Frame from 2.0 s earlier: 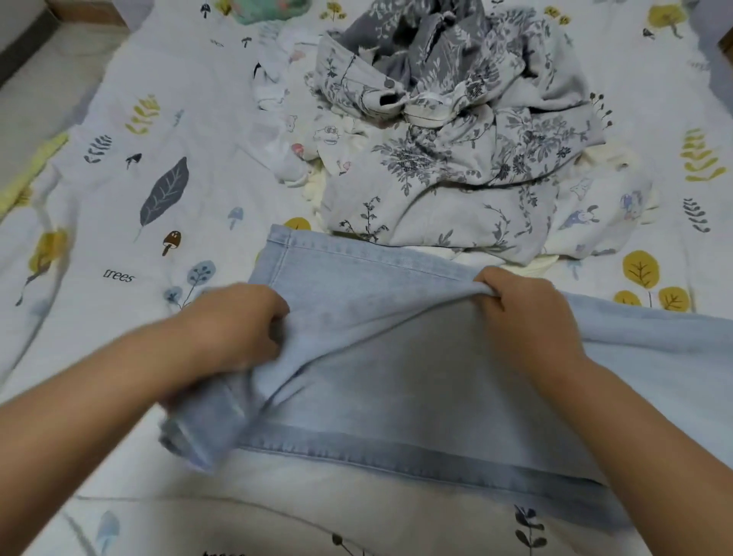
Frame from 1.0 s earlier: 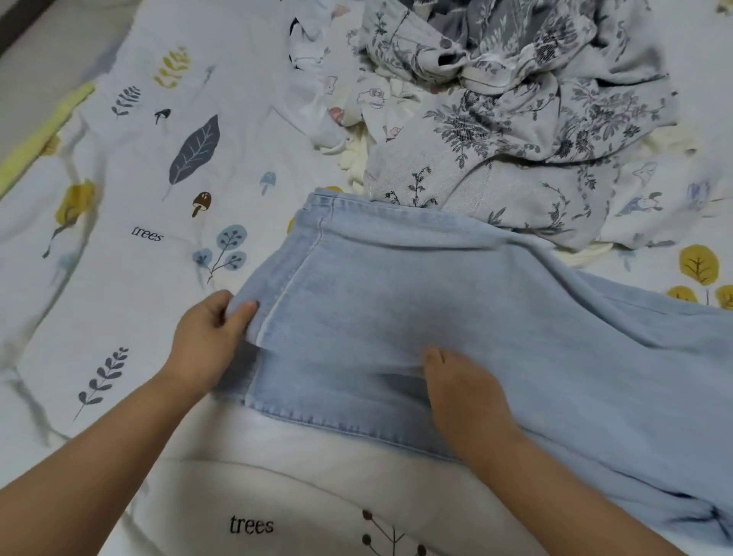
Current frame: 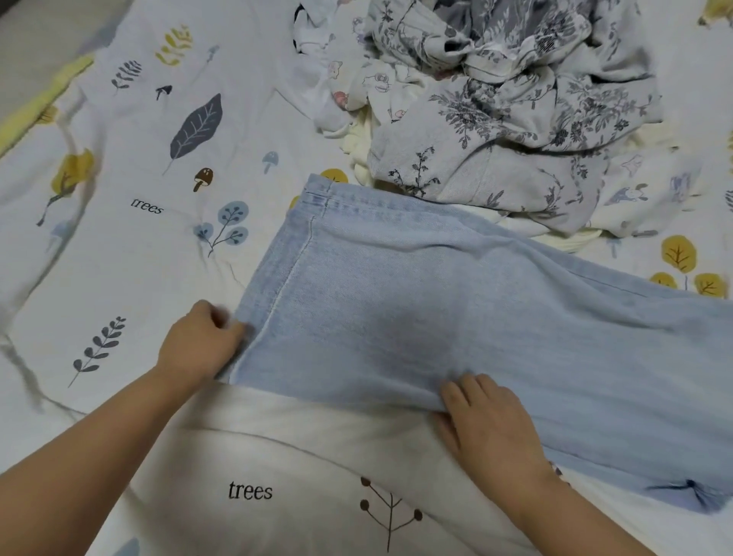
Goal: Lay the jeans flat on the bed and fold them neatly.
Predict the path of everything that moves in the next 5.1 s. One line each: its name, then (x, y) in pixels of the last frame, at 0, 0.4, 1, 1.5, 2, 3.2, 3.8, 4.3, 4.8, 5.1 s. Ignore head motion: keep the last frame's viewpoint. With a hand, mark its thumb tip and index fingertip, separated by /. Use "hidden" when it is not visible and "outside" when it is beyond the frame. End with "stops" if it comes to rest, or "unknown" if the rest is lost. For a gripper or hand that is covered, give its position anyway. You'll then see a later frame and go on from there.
light blue jeans: (510, 338) (493, 363) (437, 418) (435, 395) (437, 405) (626, 440) (617, 429) (648, 434) (648, 434) (620, 423)
left hand: (242, 314)/(224, 331) (201, 337)/(176, 362) (231, 309)/(241, 286) (240, 246)/(233, 226) (243, 321)/(218, 281) (570, 373)/(576, 332) (533, 393)/(527, 367) (528, 407)/(513, 356) (640, 450)/(616, 400) (627, 448)/(603, 399)
right hand: (442, 418)/(450, 409) (433, 446)/(422, 428) (449, 320)/(449, 302) (476, 279)/(487, 278) (399, 362)/(399, 313) (629, 423)/(606, 400) (615, 410)/(621, 380) (583, 439)/(596, 387) outside outside

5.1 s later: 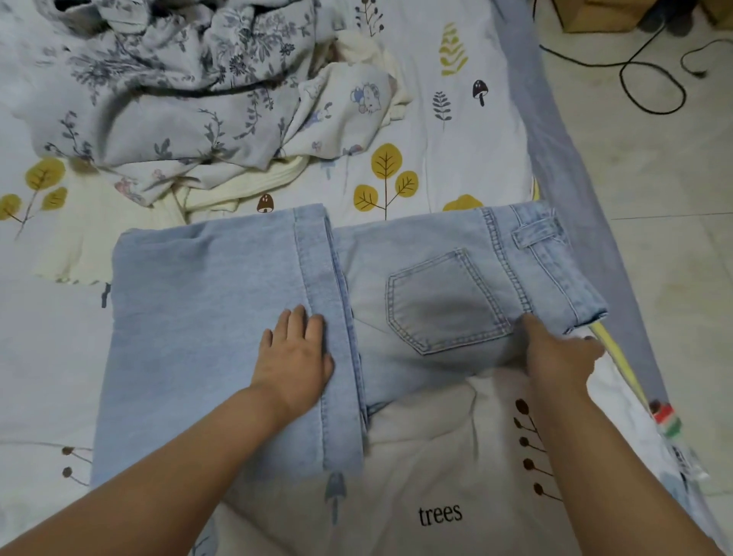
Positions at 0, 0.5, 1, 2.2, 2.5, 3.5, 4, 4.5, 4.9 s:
light blue jeans: (332, 327) (310, 330) (228, 351) (234, 356) (194, 391) outside outside outside outside
left hand: (329, 347)/(316, 310) (292, 317)/(293, 315) (149, 294)/(141, 261) (141, 331)/(105, 344) (91, 346)/(43, 366) outside outside outside outside
right hand: (523, 314)/(578, 337) (417, 265)/(452, 228) (136, 407)/(116, 384) (298, 325)/(322, 304) (250, 330)/(271, 292) outside outside outside outside

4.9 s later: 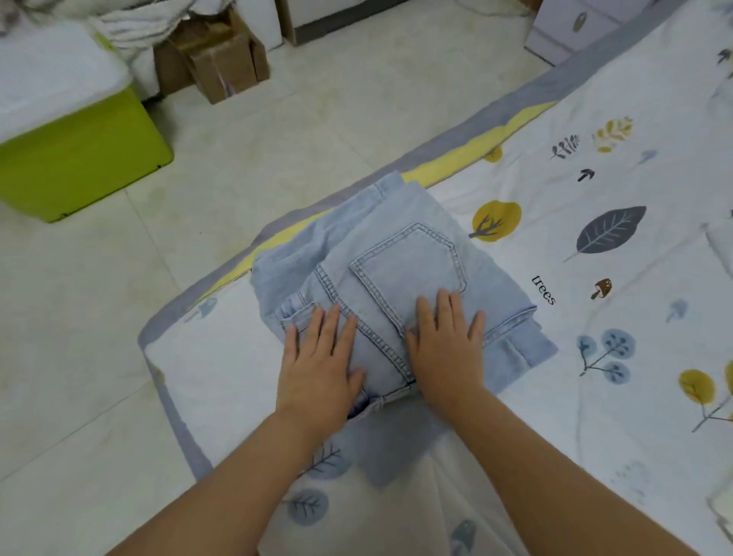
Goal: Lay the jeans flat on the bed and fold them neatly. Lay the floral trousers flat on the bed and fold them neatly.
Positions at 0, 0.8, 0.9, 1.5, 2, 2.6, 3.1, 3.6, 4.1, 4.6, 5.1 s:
left hand: (365, 361)/(350, 307) outside/(464, 487) outside unknown
right hand: (410, 326)/(423, 290) outside outside unknown

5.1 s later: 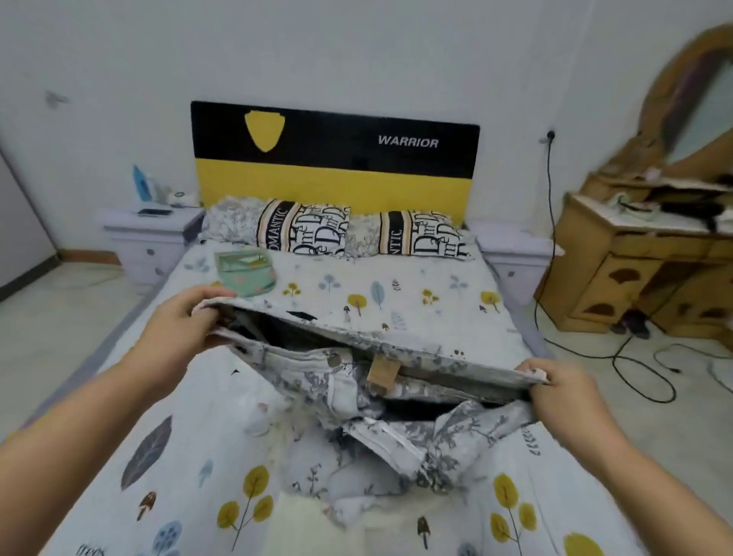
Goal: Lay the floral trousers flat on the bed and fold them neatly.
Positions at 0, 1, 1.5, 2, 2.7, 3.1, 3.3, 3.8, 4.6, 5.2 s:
gray floral trousers: (372, 413) hidden hidden hidden outside outside outside outside outside outside

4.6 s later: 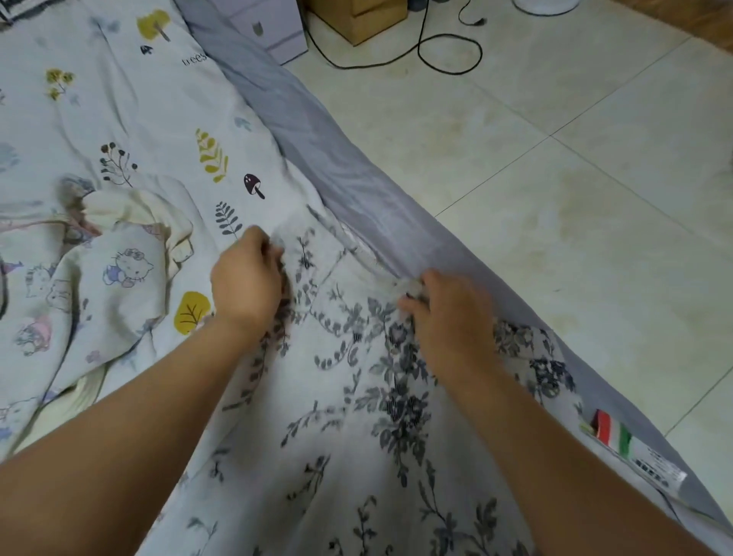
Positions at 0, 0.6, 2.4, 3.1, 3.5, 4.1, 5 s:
gray floral trousers: (366, 424) (341, 468) outside outside outside outside outside
left hand: (268, 242)/(264, 256) (319, 366)/(313, 335) outside outside outside outside outside
right hand: (393, 291)/(416, 297) (371, 359)/(399, 307) unknown

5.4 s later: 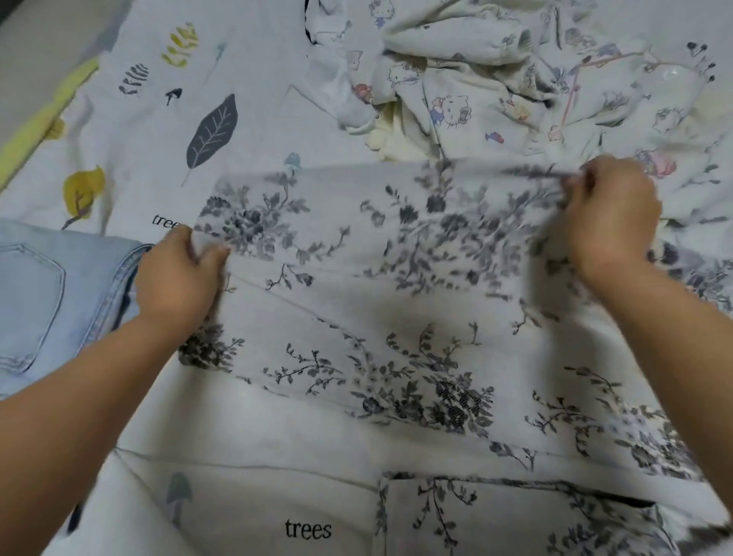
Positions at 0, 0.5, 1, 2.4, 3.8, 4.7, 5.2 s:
gray floral trousers: (493, 338) (520, 324) (520, 324) outside (606, 523) (519, 491) (503, 441)
left hand: (217, 241)/(193, 257) (320, 319)/(308, 270) (352, 373)/(357, 352) outside (275, 426)/(276, 435) (199, 431)/(199, 397) (224, 356)/(222, 356)
right hand: (581, 167)/(580, 188) (437, 328)/(458, 268) (458, 407)/(449, 389) outside (299, 540)/(321, 475) (459, 479)/(455, 449) (489, 399)/(477, 382)

